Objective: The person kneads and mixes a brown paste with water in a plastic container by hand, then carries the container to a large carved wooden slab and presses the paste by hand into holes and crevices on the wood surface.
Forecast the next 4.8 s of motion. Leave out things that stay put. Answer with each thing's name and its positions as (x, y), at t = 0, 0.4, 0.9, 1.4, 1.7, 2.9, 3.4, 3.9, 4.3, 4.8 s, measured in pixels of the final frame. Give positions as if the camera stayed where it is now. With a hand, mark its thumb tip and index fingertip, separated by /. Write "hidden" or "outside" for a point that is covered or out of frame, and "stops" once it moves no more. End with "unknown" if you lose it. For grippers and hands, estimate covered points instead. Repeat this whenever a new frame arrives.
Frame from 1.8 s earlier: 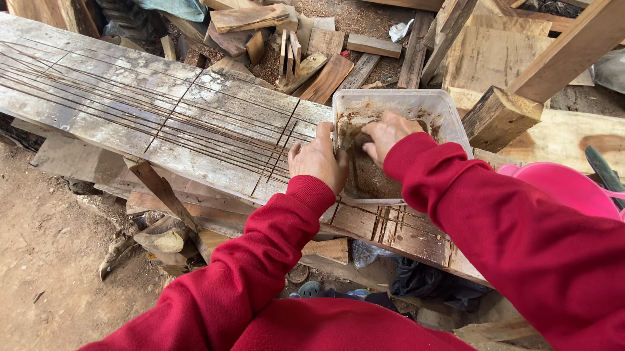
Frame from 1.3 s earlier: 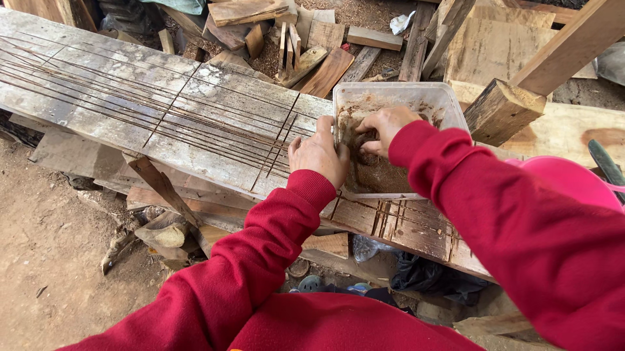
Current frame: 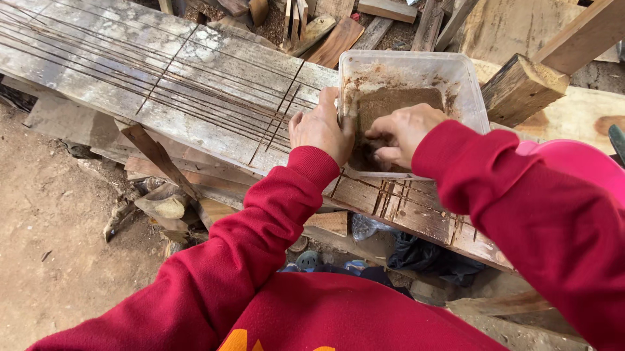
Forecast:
lump of brown paste: (374, 152) (444, 151) (424, 156) (418, 149) (423, 156) (419, 159) (408, 156) (424, 150) (417, 154) (387, 154)
right hand: (381, 152)/(377, 133) (434, 150)/(438, 134) (424, 162)/(424, 150) (415, 148)/(399, 122) (434, 151)/(421, 138) (410, 165)/(418, 151) (420, 158)/(408, 137) (420, 146)/(406, 138) (403, 158)/(416, 148) (380, 154)/(386, 143)

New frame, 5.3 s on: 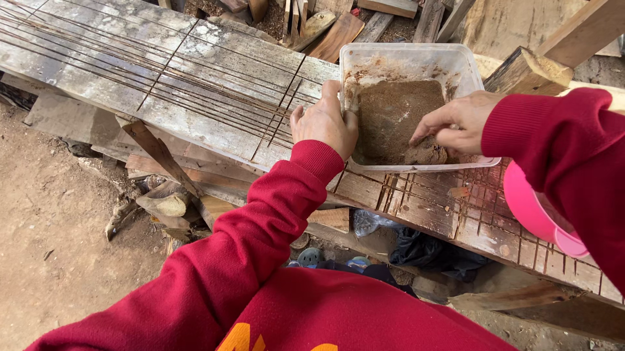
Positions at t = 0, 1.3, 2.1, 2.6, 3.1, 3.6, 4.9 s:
lump of brown paste: (426, 153) (424, 153) (447, 151) (436, 118) (426, 129) (423, 129) (447, 77)
left hand: (348, 112)/(336, 88) (346, 115)/(336, 89) (346, 113)/(334, 86) (346, 115)/(335, 87) (347, 116)/(335, 87) (351, 110)/(337, 86) (319, 107)/(315, 111)
right hand: (438, 144)/(419, 143) (437, 146)/(429, 135) (440, 150)/(433, 126) (442, 125)/(437, 113) (427, 132)/(421, 118) (428, 137)/(411, 115) (477, 29)/(451, 60)

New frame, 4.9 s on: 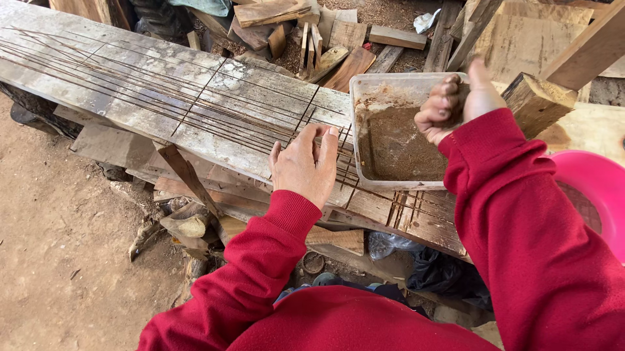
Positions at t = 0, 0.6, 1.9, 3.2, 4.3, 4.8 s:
lump of brown paste: (455, 102) (467, 99) (372, 155) outside outside outside
left hand: (332, 132)/(328, 135) (337, 132)/(333, 134) (342, 279)/(337, 265) outside outside outside
right hand: (481, 58)/(458, 87) (507, 69)/(453, 69) (383, 128)/(346, 149) outside outside outside

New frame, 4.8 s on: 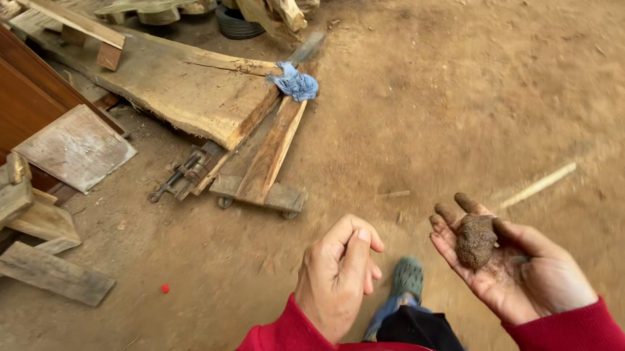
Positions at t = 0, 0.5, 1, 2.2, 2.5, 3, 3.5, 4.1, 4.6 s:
lump of brown paste: (475, 241) (440, 69) (409, 1) outside outside outside outside outside outside
left hand: (362, 233)/(369, 250) (364, 110)/(375, 114) (352, 4)/(361, 7) outside outside outside outside outside outside
right hand: (502, 215)/(459, 199) (433, 41)/(427, 61) outside outside outside outside outside outside outside

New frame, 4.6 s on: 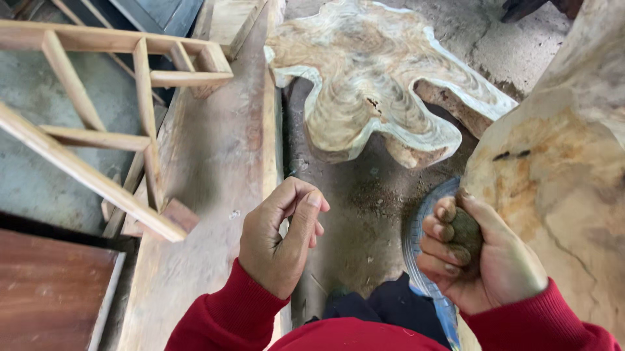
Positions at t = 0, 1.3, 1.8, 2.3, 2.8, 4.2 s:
lump of brown paste: (463, 237) (406, 108) (396, 143) (399, 142) (463, 164) (482, 203)
left hand: (316, 198)/(326, 213) (368, 165)/(369, 153) (345, 162)/(343, 140) (343, 162)/(341, 140) (332, 155)/(331, 135) (397, 140)/(395, 123)
right hand: (466, 197)/(452, 217) (421, 93)/(405, 97) (409, 134)/(397, 134) (415, 131)/(400, 132) (486, 157)/(469, 156) (486, 209)/(487, 207)

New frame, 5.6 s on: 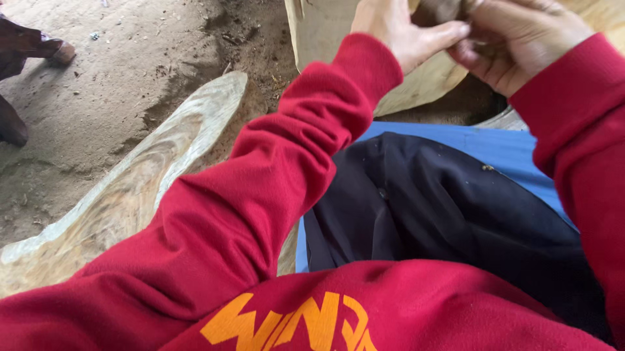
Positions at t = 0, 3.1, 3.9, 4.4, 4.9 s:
lump of brown paste: (441, 12) outside outside (387, 3) (383, 16)
left hand: (465, 23)/outside outside outside outside outside

